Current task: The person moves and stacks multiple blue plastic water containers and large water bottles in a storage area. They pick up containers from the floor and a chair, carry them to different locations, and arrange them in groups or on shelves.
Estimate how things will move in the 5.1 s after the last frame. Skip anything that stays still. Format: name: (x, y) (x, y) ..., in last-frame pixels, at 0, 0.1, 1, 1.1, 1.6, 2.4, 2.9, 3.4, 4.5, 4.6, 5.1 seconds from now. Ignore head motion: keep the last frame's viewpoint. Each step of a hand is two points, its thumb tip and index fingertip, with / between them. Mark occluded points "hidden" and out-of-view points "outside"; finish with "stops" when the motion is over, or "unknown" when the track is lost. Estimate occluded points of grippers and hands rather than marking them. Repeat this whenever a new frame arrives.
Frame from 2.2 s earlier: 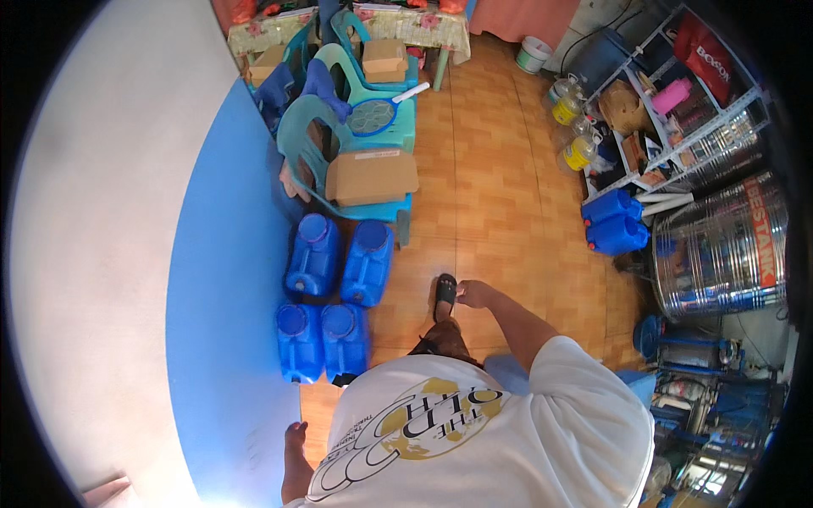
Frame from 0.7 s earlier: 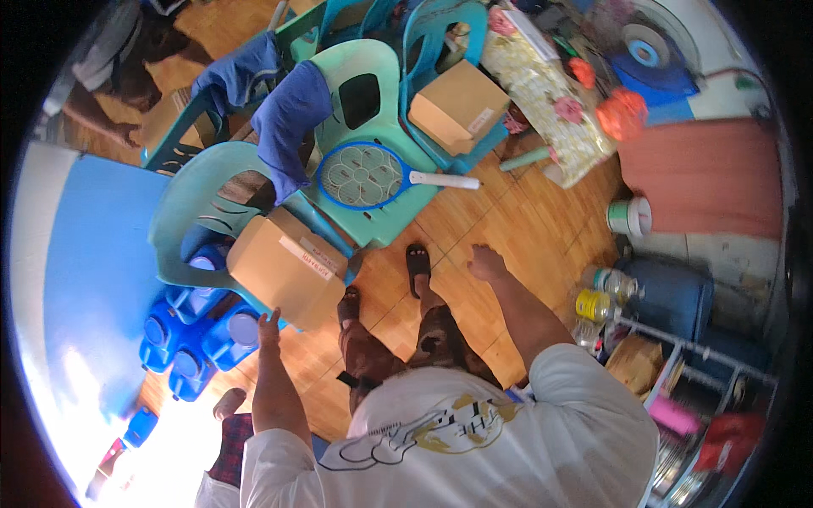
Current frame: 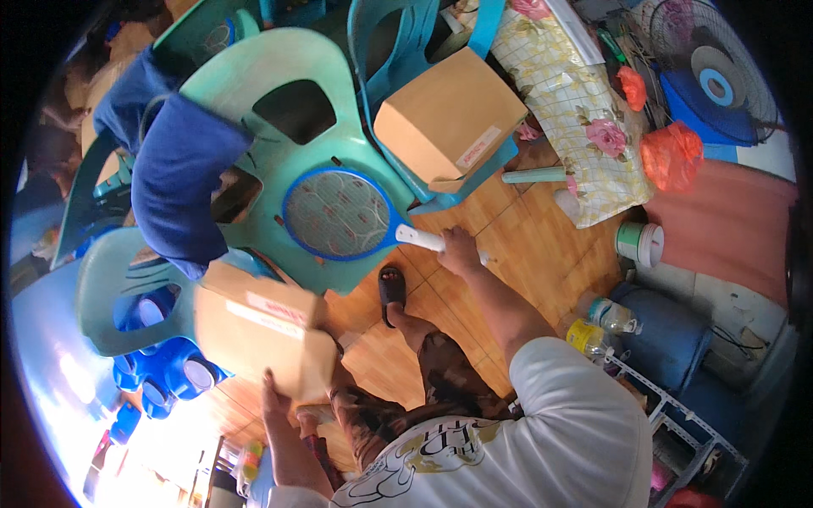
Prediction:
brown cardboard box: (264, 330) (299, 350) (451, 104) stops
blue electric fly swatter: (356, 218) (374, 224) (462, 315) (454, 314) (448, 361) (486, 400) (483, 408) (509, 412) (443, 375) (444, 372) (448, 306)
dark blue cloth: (180, 178) (180, 178) (188, 173) (194, 172) (134, 269) (326, 475) outside outside (212, 134) (219, 155) (183, 265)
teal plastic chair: (146, 295) (146, 295) (146, 295) (146, 295) (191, 314) (309, 450) outside outside (270, 288) (275, 291) (286, 226)
left hand: (267, 372)/(280, 363) (292, 394)/(302, 384) (158, 205)/(129, 194) (162, 216)/(145, 189) (97, 293)/(86, 279) outside outside unknown
right hand: (441, 251)/(443, 233) (454, 263)/(459, 245) (514, 369)/(523, 355) (512, 370)/(522, 355) (481, 422)/(489, 411) (503, 436)/(508, 422) (484, 434)/(490, 426) (499, 433)/(504, 422) (436, 423)/(445, 418) (435, 419)/(444, 414) (404, 304)/(395, 302)

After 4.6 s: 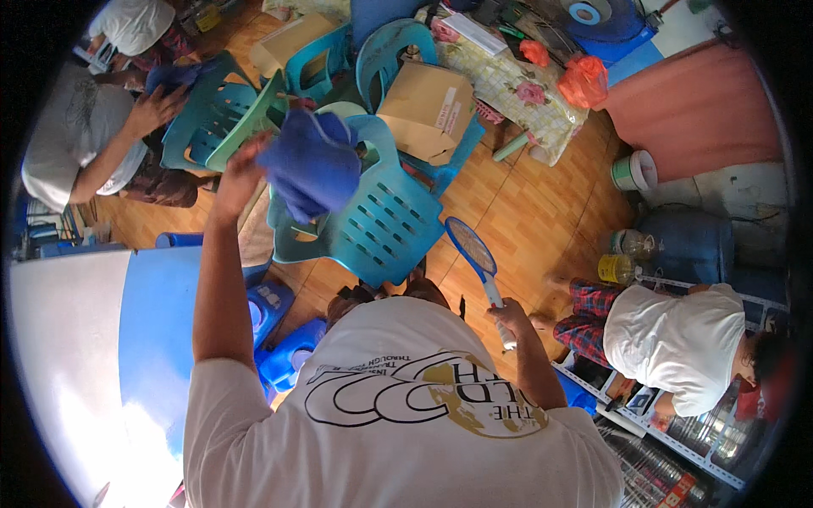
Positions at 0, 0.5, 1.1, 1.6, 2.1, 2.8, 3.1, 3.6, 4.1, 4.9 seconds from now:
blue electric fly swatter: (475, 257) (476, 237) (476, 220) (474, 186) (439, 65) (435, 81) (429, 84) (421, 90) stops
dark blue cloth: (311, 163) (287, 240) (250, 177) (261, 213) (371, 192) stops
teal plastic chair: (362, 213) (353, 208) (349, 191) (366, 188) (358, 182) (351, 182) (358, 202) stops
blue plastic jerrycan: (296, 349) (296, 349) (296, 349) (296, 349) (296, 349) (296, 349) (296, 349) (296, 349) (296, 349) (326, 282)
left hand: (265, 168)/(269, 144) (264, 233)/(267, 215) (219, 158)/(222, 150) (244, 198)/(244, 179) (311, 194)/(295, 161) (289, 160)/(270, 167) (315, 256)/(289, 248) (311, 401)/(300, 405) (287, 378)/(295, 389) (259, 326)/(247, 320)
right hand: (487, 311)/(494, 310) (444, 249)/(439, 255) (440, 232)/(430, 230) (445, 216)/(442, 222) (426, 140)/(446, 121) (404, 139)/(418, 121) (400, 127)/(407, 123) (393, 252)/(401, 239) (383, 257)/(397, 256) (324, 308)/(307, 297)

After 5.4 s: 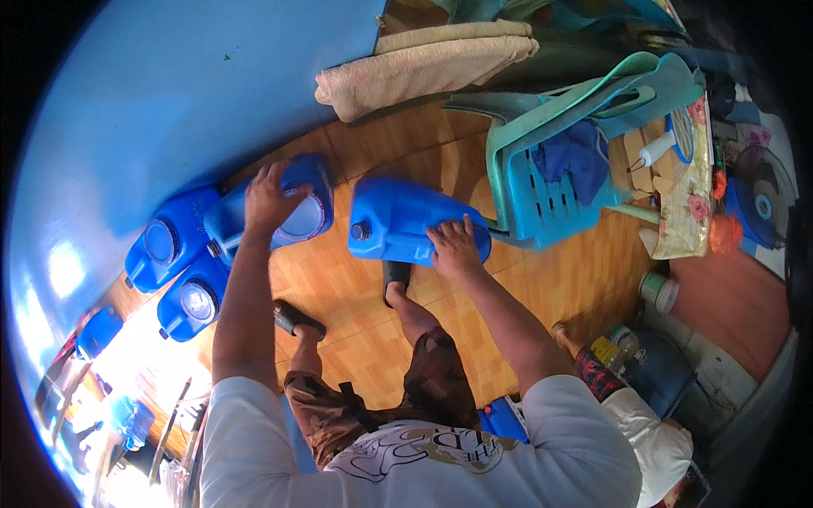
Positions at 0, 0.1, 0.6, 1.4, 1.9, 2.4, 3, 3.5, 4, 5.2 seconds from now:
blue plastic jerrycan: (417, 222) (417, 220) (430, 223) (379, 242) (379, 242) (379, 242) hidden hidden hidden hidden
blue plastic jerrycan: (271, 207) (270, 206) (347, 173) (340, 171) (340, 171) (340, 171) hidden hidden hidden hidden
blue plastic jerrycan: (194, 300) (194, 300) (194, 300) (229, 280) (287, 255) (291, 262) (216, 359) hidden hidden hidden
blue plastic jerrycan: (165, 241) (165, 241) (165, 241) (165, 241) (188, 225) (247, 201) (247, 201) hidden hidden hidden
left hand: (297, 198)/(281, 168) (268, 232)/(251, 195) (342, 186)/(344, 171) (205, 310)/(189, 301) (182, 225)/(178, 222) (226, 318)/(210, 296) (199, 459)/(201, 452) (162, 437)/(169, 435) (132, 430)/(139, 429) (128, 450)/(135, 450)
right hand: (434, 244)/(430, 233) (430, 240)/(426, 225) (447, 228)/(442, 221) (228, 306)/(208, 296) (318, 262)/(296, 253) (347, 295)/(328, 269) (181, 348)/(175, 320) (85, 352)/(82, 338) (79, 354)/(78, 343) (87, 403)/(88, 400)

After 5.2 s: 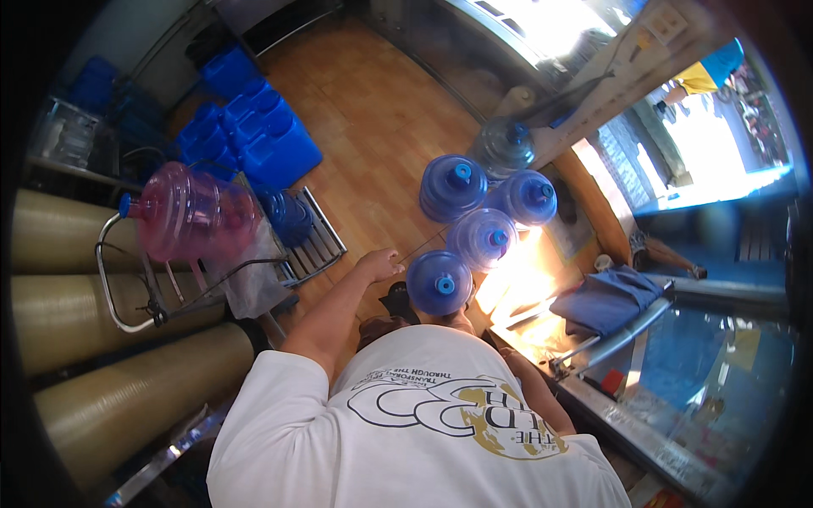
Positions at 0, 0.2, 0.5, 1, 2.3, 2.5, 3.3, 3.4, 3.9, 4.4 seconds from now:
large blue water bottle: (438, 282) (438, 282) (435, 283) (432, 286) (309, 145) (307, 118) (217, 69) (200, 78) (163, 110) (179, 113)
large blue water bottle: (483, 239) (483, 239) (483, 239) (481, 238) (374, 136) (375, 94) outside outside (169, 25) (165, 69)
left hand: (401, 270)/(391, 256) (411, 276)/(398, 261) (441, 296)/(430, 272) (443, 295)/(443, 281) (288, 130)/(274, 124) (273, 104)/(260, 103) (192, 61)/(184, 70) (182, 66)/(174, 75) (156, 85)/(151, 94) (168, 90)/(164, 98)
right hand: (494, 359)/(494, 354) (518, 316)/(522, 310) (539, 263)/(541, 256) (493, 251)/(502, 239) (391, 136)/(394, 118) (390, 90)/(393, 74) outside outside (181, 5)/(180, 1) (164, 59)/(164, 54)

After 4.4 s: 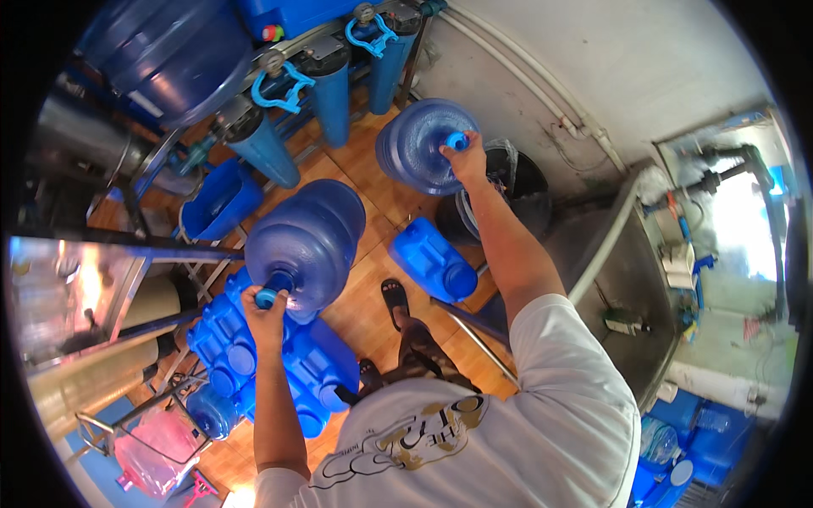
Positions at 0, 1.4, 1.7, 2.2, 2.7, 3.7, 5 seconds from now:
large blue water bottle: (302, 245) (382, 147) stops
large blue water bottle: (426, 146) (435, 124) stops
blue plastic jerrycan: (433, 259) (429, 260) (425, 262) (385, 303) (223, 357) (209, 360) (206, 358)
left hand: (282, 293)/(263, 290) (347, 253)/(336, 243) (326, 394)/(313, 391) (380, 498)/(378, 499) (410, 507)/(409, 507) outside outside
right hand: (441, 148)/(466, 134) (424, 257)/(437, 233) (417, 251)/(426, 222) (358, 285)/(334, 236) (229, 306)/(235, 304) (248, 366)/(250, 356) outside

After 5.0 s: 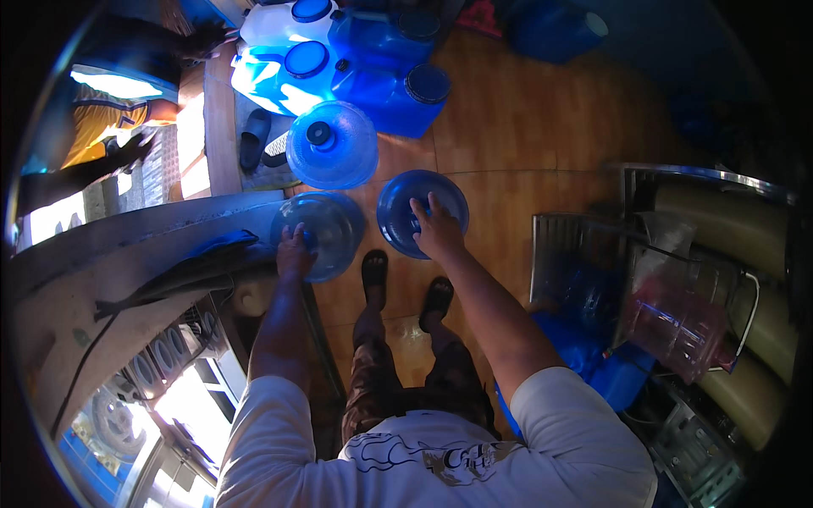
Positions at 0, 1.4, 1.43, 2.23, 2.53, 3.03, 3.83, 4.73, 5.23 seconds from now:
large blue water bottle: (422, 213) (515, 326) (515, 331) (516, 355) (505, 356) (517, 338) (522, 459) (530, 454) (554, 419)
pale clear water bottle: (318, 235) (322, 254) (319, 259) (312, 249) (315, 259) (335, 312) (396, 479) outside outside
blue water bottle with dark cap: (332, 146) (340, 140) (341, 141) (347, 133) (347, 142) (363, 178) (534, 433) (568, 495) (586, 457)
left hand: (313, 254)/(300, 223) (337, 142)/(307, 111) (336, 142)/(307, 112) (337, 140)/(326, 110) (345, 161)/(338, 130) (352, 256)/(344, 217) (427, 502)/(470, 491) outside outside
right hand: (420, 232)/(418, 205) (553, 314)/(573, 281) (550, 319)/(569, 286) (529, 353)/(538, 328) (529, 364)/(540, 343) (559, 382)/(573, 368) outside (546, 488)/(550, 489) (572, 448)/(573, 450)

